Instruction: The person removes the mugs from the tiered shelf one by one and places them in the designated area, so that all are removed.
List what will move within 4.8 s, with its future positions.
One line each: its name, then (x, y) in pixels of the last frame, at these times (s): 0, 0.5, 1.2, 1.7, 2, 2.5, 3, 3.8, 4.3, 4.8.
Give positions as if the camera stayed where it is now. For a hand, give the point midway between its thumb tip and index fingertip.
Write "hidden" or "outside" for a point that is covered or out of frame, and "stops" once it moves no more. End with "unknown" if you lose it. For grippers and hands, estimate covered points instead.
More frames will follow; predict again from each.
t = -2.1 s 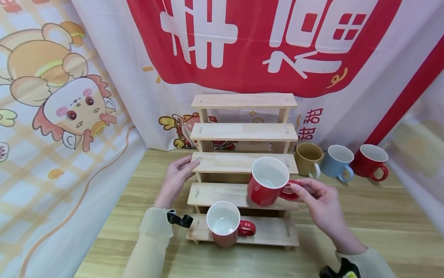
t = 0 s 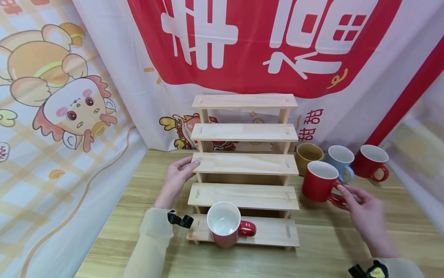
red mug with white interior: (320, 181) (310, 185) (309, 191) (310, 194) stops
right hand: (335, 186) (325, 189) (319, 198) (317, 205) (321, 203) (329, 184) (294, 186) (246, 219) (237, 222) (238, 224)

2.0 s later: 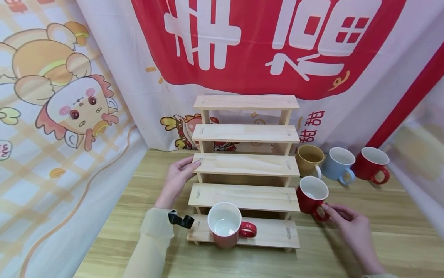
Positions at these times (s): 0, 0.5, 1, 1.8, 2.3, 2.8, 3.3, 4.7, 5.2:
red mug with white interior: (225, 225) (225, 225) (225, 225) (225, 225) (225, 225) (225, 225) (226, 226) (226, 226) (236, 219)
right hand: (321, 204) (330, 185) (296, 187) (247, 219) (238, 223) (239, 225) (240, 225) (242, 226) (255, 219)

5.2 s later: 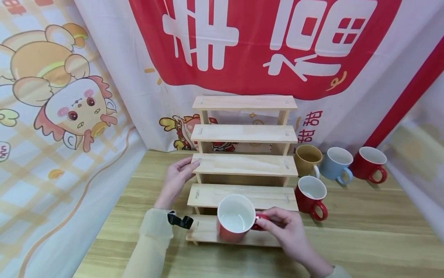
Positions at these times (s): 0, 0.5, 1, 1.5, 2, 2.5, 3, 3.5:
red mug with white interior: (235, 219) (277, 195) (312, 182) (347, 168) (355, 170) (346, 183) (338, 189) (339, 191)
right hand: (254, 219) (298, 199) (335, 187) (369, 178) (374, 177) (359, 189) (350, 194) (347, 200)

